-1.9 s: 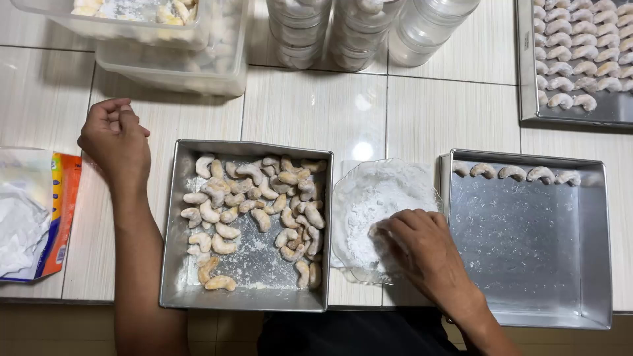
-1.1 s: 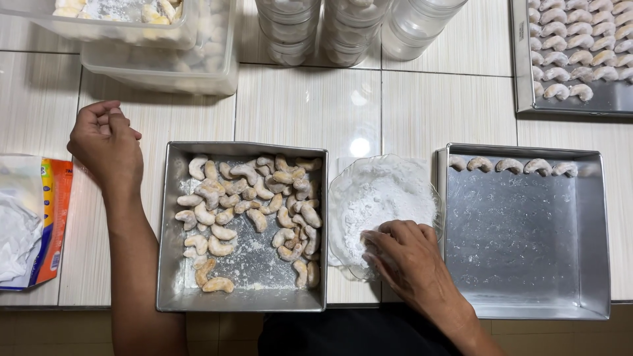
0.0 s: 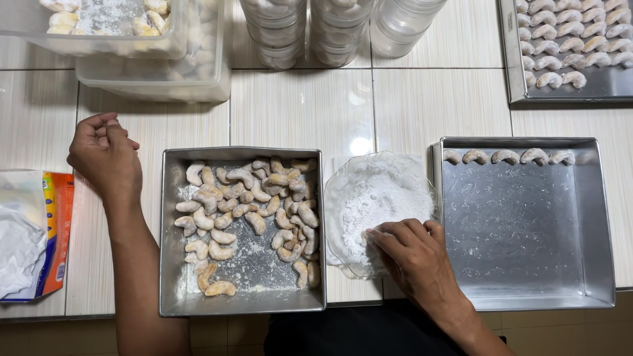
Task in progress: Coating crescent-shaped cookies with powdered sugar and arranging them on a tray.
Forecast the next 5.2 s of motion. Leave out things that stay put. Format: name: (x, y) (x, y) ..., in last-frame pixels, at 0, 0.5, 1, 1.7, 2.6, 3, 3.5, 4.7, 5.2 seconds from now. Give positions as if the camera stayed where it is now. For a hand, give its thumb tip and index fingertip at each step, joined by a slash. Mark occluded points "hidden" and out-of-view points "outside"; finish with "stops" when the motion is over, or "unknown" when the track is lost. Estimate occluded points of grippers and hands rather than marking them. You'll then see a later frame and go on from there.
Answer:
crescent-shaped cookie: (367, 236) (373, 239) (374, 240) (375, 242) (379, 230) (387, 224) (383, 226) (380, 231) (379, 234)
right hand: (374, 248)/(370, 235) (385, 244)/(379, 238) (392, 241)/(383, 232) (389, 261)/(379, 239) (386, 242)/(390, 231) (389, 237)/(396, 226) (392, 240)/(392, 226) (399, 231)/(392, 228) (389, 238)/(381, 227)

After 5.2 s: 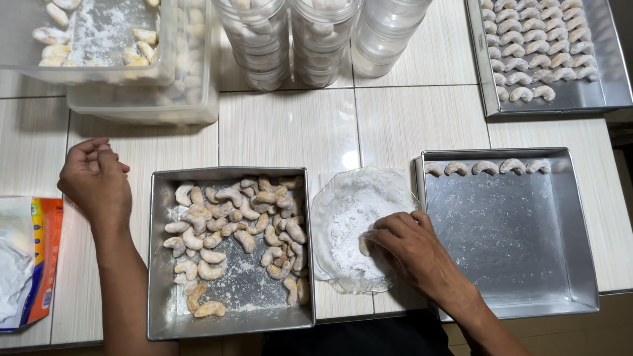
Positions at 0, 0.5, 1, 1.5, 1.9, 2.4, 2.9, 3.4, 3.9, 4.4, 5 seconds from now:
crescent-shaped cookie: (364, 244) (364, 236) (363, 235) (367, 233) (441, 187) (430, 183) (429, 180) (430, 181) (436, 184) stops
right hand: (375, 248)/(366, 238) (381, 243)/(370, 218) (383, 240)/(371, 228) (381, 240)/(373, 223) (446, 201)/(452, 178) (434, 190)/(436, 179) (434, 186)/(436, 177) (442, 186)/(443, 172) (375, 244)/(369, 246) (307, 253)/(292, 248) (289, 242)/(288, 228)

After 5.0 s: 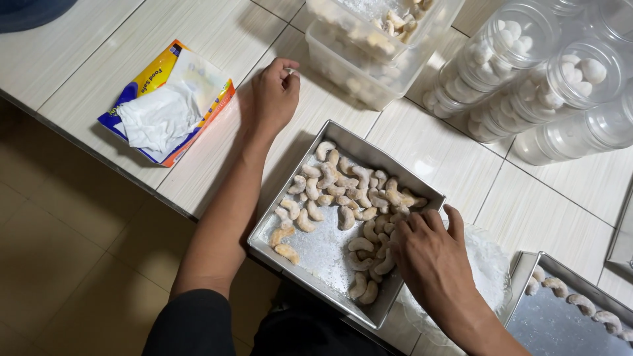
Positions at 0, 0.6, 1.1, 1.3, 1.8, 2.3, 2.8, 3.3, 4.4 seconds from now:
crescent-shaped cookie: (395, 237) (427, 250) (459, 284) (454, 285) (458, 293) (445, 290) (437, 292) stops
right hand: (398, 241)/(401, 230) (424, 265)/(428, 249) (469, 300)/(465, 286) (468, 302)/(463, 285) (465, 304)/(466, 300) (452, 300)/(450, 294) (440, 311)/(441, 294) (446, 308)/(441, 289) (454, 308)/(448, 289)

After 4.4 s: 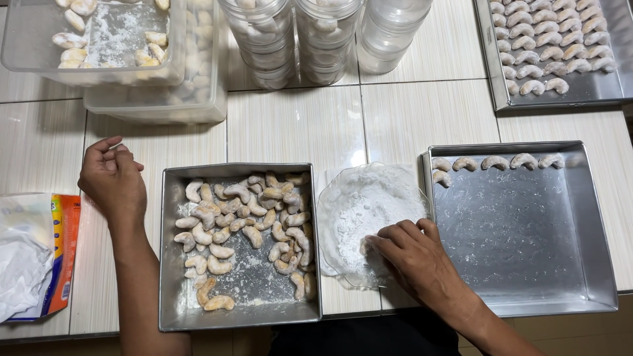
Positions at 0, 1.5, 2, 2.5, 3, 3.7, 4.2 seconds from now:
crescent-shaped cookie: (365, 244) (367, 244) (375, 234) (374, 230) (375, 237) (375, 232) (387, 224)
right hand: (384, 252)/(370, 240) (389, 250)/(377, 240) (394, 244)/(387, 234) (394, 247)/(370, 243) (390, 239)/(379, 229) (389, 233)/(377, 225) (392, 237)/(384, 223)

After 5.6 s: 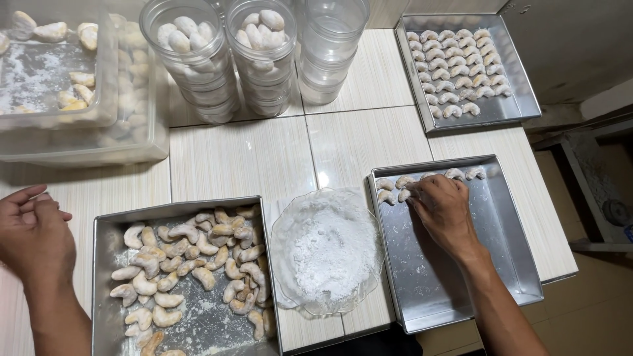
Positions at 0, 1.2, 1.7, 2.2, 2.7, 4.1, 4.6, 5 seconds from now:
crescent-shaped cookie: (232, 289) (232, 289) (228, 295) (226, 298) (331, 248) (318, 279) (320, 281) (323, 281)
right hand: (411, 201)/(409, 189) (253, 309)/(241, 303) (244, 302)/(237, 301) (253, 297)/(224, 302) (336, 255)/(336, 254) (330, 289)/(318, 274) (337, 289)/(321, 273) (335, 287)/(327, 277)

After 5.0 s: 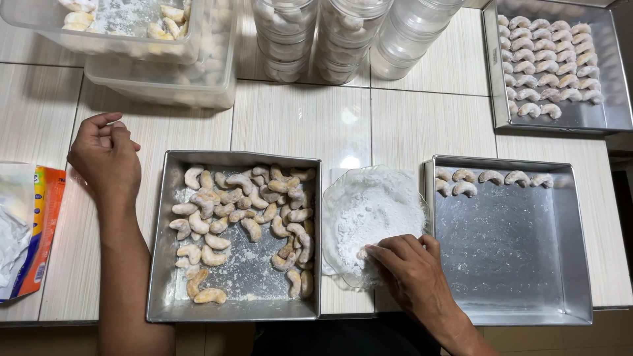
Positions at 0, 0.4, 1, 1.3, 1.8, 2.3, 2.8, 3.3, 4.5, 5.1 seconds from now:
crescent-shaped cookie: (363, 253) (367, 252) (369, 253) (371, 251) (379, 243) (382, 238) (379, 241) (381, 238) (395, 222) (501, 190)
right hand: (374, 262)/(368, 250) (375, 267)/(371, 245) (380, 258)/(378, 249) (384, 260)/(376, 246) (389, 253)/(387, 240) (387, 252)/(394, 241) (390, 247)/(387, 234) (391, 244)/(377, 236) (398, 228)/(391, 219) (498, 203)/(509, 187)

